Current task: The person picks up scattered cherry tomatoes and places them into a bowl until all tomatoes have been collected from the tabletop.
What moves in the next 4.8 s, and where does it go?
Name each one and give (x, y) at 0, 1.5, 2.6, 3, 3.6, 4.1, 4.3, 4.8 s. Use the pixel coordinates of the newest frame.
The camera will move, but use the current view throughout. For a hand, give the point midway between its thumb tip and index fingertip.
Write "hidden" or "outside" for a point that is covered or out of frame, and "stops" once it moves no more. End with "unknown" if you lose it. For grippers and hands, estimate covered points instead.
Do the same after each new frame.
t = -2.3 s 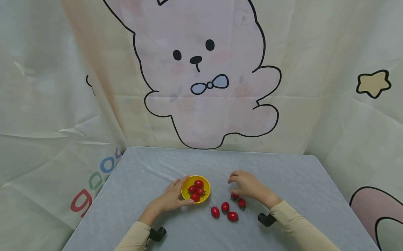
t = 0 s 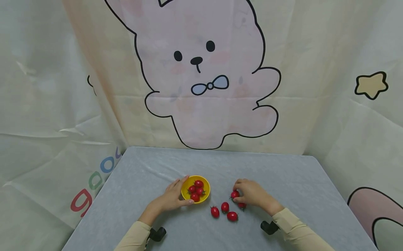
red cherry tomato: (235, 195) (225, 185) (208, 183) (206, 185) stops
right hand: (237, 198) (227, 189) (209, 186) (206, 188) (205, 189) (206, 189) (207, 188) (215, 188)

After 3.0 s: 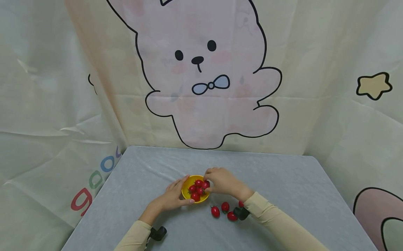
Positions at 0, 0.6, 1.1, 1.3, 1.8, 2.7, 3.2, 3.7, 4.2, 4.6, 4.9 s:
right hand: (206, 188) (206, 189) (206, 189) (207, 188) (215, 188) (230, 205) (228, 208) (227, 209) (226, 210) (227, 207) (226, 204)

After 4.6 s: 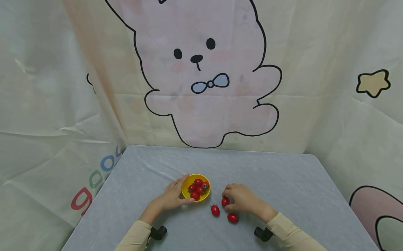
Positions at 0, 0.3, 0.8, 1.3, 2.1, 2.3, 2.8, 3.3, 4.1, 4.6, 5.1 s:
red cherry tomato: (225, 202) (225, 198) (222, 192) (215, 187) (200, 187) (199, 186) (197, 185) (196, 186) (198, 185) stops
right hand: (227, 205) (226, 202) (224, 196) (218, 191) (202, 190) (200, 190) (198, 189) (197, 188) (197, 188) (200, 188) (209, 192)

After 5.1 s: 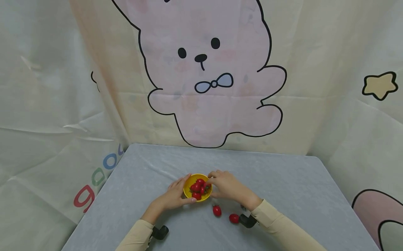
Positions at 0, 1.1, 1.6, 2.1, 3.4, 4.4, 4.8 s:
red cherry tomato: (217, 211) (217, 211) (217, 210) (217, 211) (215, 198) (203, 192) (202, 192)
right hand: (211, 192) (220, 211) (219, 214) (218, 216) (215, 201) (203, 195) (203, 195)

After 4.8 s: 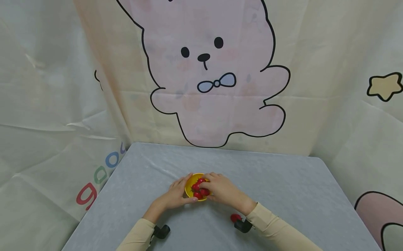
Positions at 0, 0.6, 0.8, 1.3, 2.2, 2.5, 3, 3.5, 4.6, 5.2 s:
right hand: (204, 195) (205, 195) (207, 194) (215, 192) (240, 197) (245, 199) (251, 202) (251, 206) (254, 205) (248, 200)

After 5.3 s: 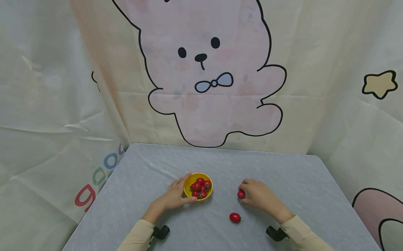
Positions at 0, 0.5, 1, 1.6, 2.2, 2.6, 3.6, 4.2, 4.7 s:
red cherry tomato: (241, 194) (230, 190) (220, 186) (210, 183) (203, 180) (198, 179) (193, 180) stops
right hand: (244, 198) (232, 194) (222, 190) (212, 187) (203, 184) (197, 182) (195, 182) (210, 184) (223, 194)

